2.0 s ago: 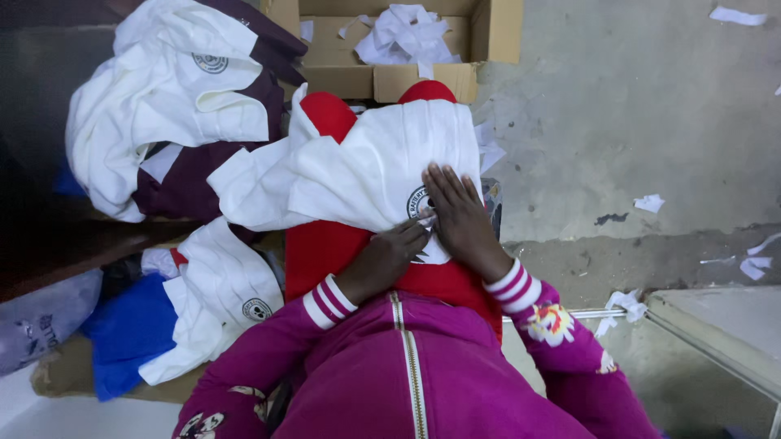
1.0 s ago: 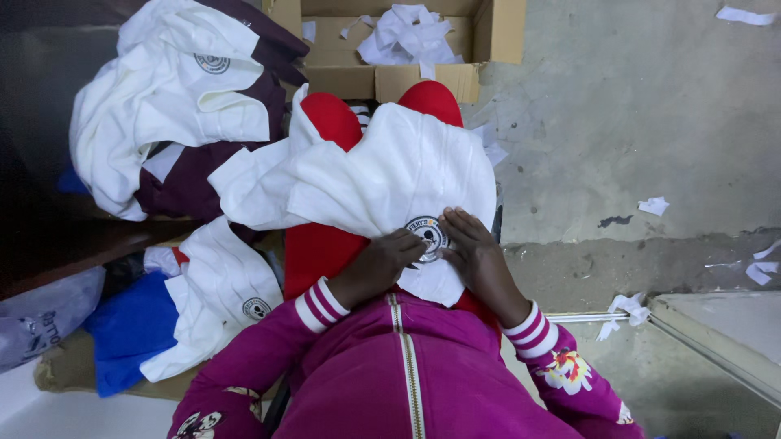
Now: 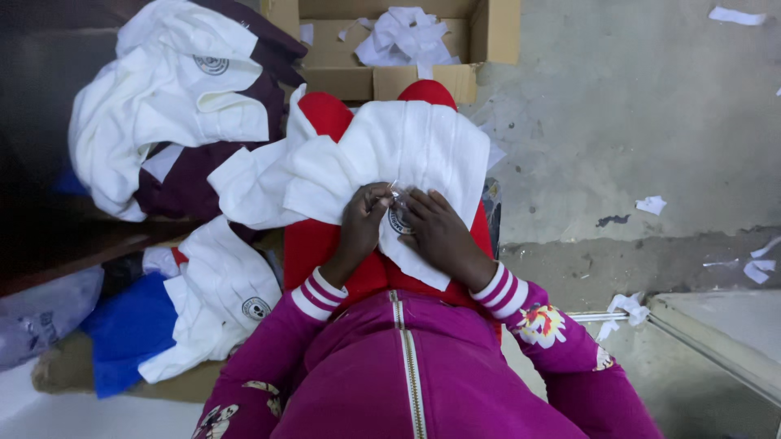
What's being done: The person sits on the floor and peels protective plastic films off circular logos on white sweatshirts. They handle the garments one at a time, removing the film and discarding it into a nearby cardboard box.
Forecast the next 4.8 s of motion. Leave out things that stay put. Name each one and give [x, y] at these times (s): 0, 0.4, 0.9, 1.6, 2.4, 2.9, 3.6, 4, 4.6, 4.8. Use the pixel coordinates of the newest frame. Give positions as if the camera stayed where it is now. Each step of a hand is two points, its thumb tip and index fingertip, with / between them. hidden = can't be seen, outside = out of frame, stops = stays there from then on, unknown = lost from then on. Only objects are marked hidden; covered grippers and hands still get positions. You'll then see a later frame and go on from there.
white towel with round logo: [378, 165] [370, 168] [377, 172] [376, 172] [380, 170] [378, 168] [379, 159] [381, 128] [368, 89] [368, 89]
clear plastic film: [399, 199] [399, 211] [407, 207] [407, 212] [406, 213] [405, 211] [410, 185] [411, 55] outside hidden
small metal thread snips: [369, 201] [370, 204] [379, 205] [377, 205] [375, 203] [375, 204] [385, 179] [385, 50] hidden hidden
left hand: [386, 203]/[393, 199] [387, 208]/[394, 205] [395, 213]/[401, 208] [395, 210]/[399, 209] [390, 211]/[400, 209] [392, 210]/[400, 210] [411, 187]/[418, 181] [414, 64]/[422, 51] outside [407, 20]/outside
right hand: [395, 246]/[400, 220] [416, 235]/[412, 226] [427, 240]/[423, 228] [443, 222]/[430, 214] [437, 273]/[428, 261] [436, 251]/[422, 247] [433, 227]/[427, 222] [437, 97]/[442, 98] outside outside

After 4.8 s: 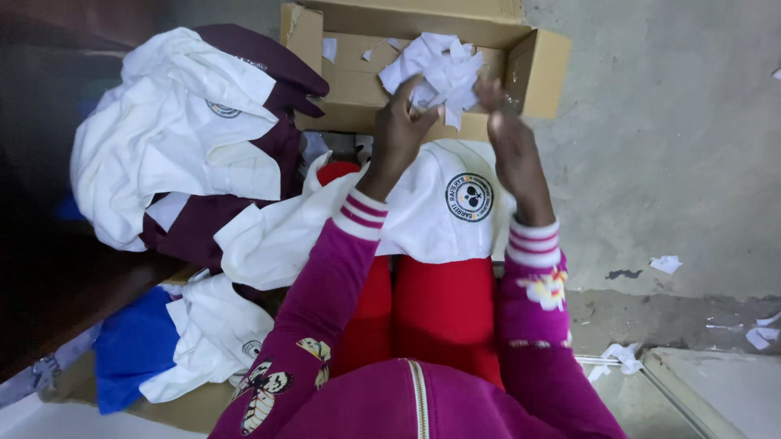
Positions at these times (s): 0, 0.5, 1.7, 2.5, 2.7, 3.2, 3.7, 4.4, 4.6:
white towel with round logo: [393, 210] [382, 222] [403, 283] [399, 304] [399, 312] [396, 313] [395, 317] [397, 292] [397, 293]
left hand: [446, 112]/[424, 74] [433, 259]/[429, 237] [433, 290]/[441, 301] [412, 364]/[410, 329] [412, 365]/[424, 344] [423, 384]/[422, 360] [432, 385]/[435, 366] [421, 376]/[427, 366] [426, 378]/[430, 367]
right hand: [494, 126]/[492, 86] [453, 238]/[451, 204] [501, 312]/[472, 292] [467, 350]/[457, 324] [461, 352]/[459, 331] [450, 357]/[451, 352] [450, 356]/[453, 349] [463, 341]/[467, 313] [457, 346]/[465, 315]

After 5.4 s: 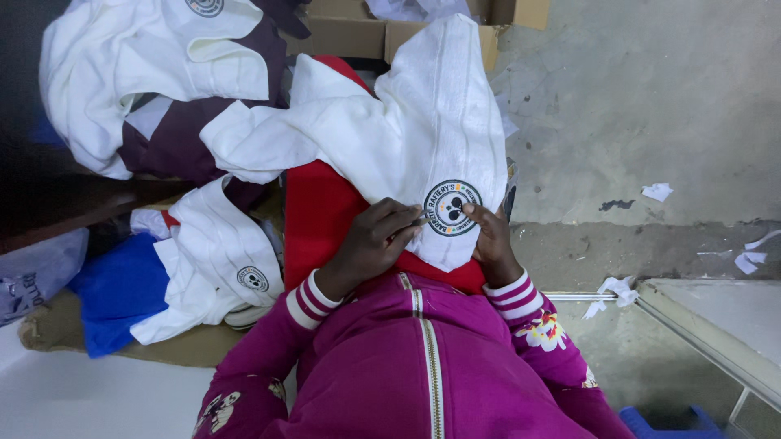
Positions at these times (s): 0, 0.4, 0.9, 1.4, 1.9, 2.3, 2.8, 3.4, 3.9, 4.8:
left hand: [421, 233]/[426, 220] [423, 228]/[428, 211] [421, 235]/[424, 226] [418, 228]/[424, 220] [420, 219]/[427, 208] [420, 217]/[430, 209] [422, 219]/[429, 212] [414, 227]/[419, 226] [428, 208]/[438, 200] [426, 230]/[431, 221]
right hand: [469, 215]/[474, 180] [467, 215]/[468, 180] [464, 219]/[465, 186] [463, 220]/[465, 185] [450, 219]/[456, 187] [446, 217]/[448, 189] [447, 215]/[448, 186] [458, 213]/[464, 188] [438, 214]/[446, 189] [466, 191]/[455, 194]

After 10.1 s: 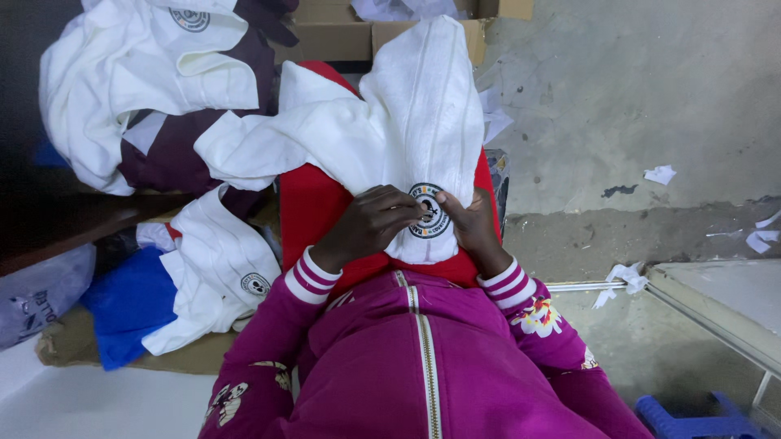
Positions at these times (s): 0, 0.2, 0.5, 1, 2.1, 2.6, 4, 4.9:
white towel with round logo: [378, 138] [379, 137] [380, 138] [380, 138] [381, 138] [382, 139] [375, 137] [355, 154]
left hand: [420, 226]/[423, 223] [420, 223]/[426, 222] [420, 222]/[427, 219] [433, 232]/[437, 224] [427, 221]/[438, 216] [426, 241]/[431, 230] [399, 190]/[416, 172] [443, 199]/[437, 198]
right hand: [436, 197]/[434, 195] [437, 197]/[435, 196] [444, 191]/[437, 201] [462, 196]/[443, 213] [457, 190]/[443, 211] [460, 185]/[440, 207] [477, 175]/[450, 180] [397, 284]/[410, 280]

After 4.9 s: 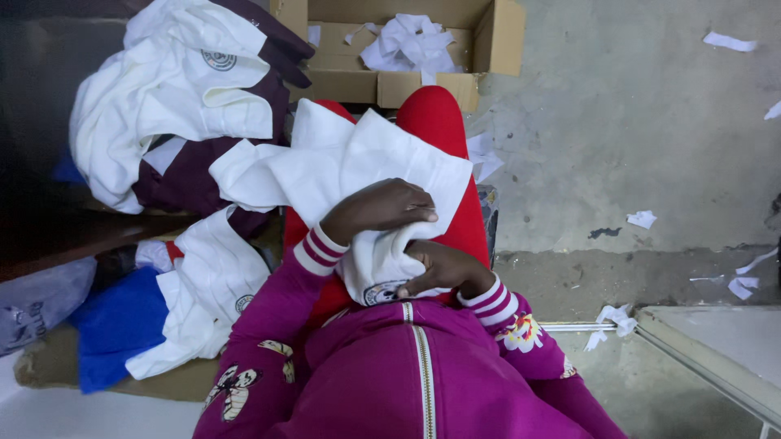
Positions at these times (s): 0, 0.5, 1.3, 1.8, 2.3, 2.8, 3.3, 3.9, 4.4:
small metal thread snips: hidden hidden hidden [413, 162] [424, 162] [434, 163] hidden hidden [378, 186]
white backing paper sheet: hidden hidden [443, 177] [448, 173] [451, 158] [455, 169] [448, 169] [418, 189] [414, 192]
torn white paper strip: hidden hidden hidden hidden [500, 192] [468, 183] [554, 190] [457, 216] [458, 257]
left hand: [438, 224]/[432, 224] [413, 256]/[441, 249] [416, 214]/[418, 215] [419, 174]/[414, 168] [474, 222]/[475, 216] [454, 196]/[439, 178] [444, 183]/[437, 170] [412, 224]/[389, 209] [406, 196]/[402, 206]
right hand: [393, 300]/[406, 297] [425, 304]/[441, 285] [508, 200]/[491, 208] [434, 199]/[433, 177] [463, 193]/[477, 195] [458, 199]/[488, 196] [530, 207]/[526, 203] [431, 227]/[451, 227] [434, 217]/[427, 203]

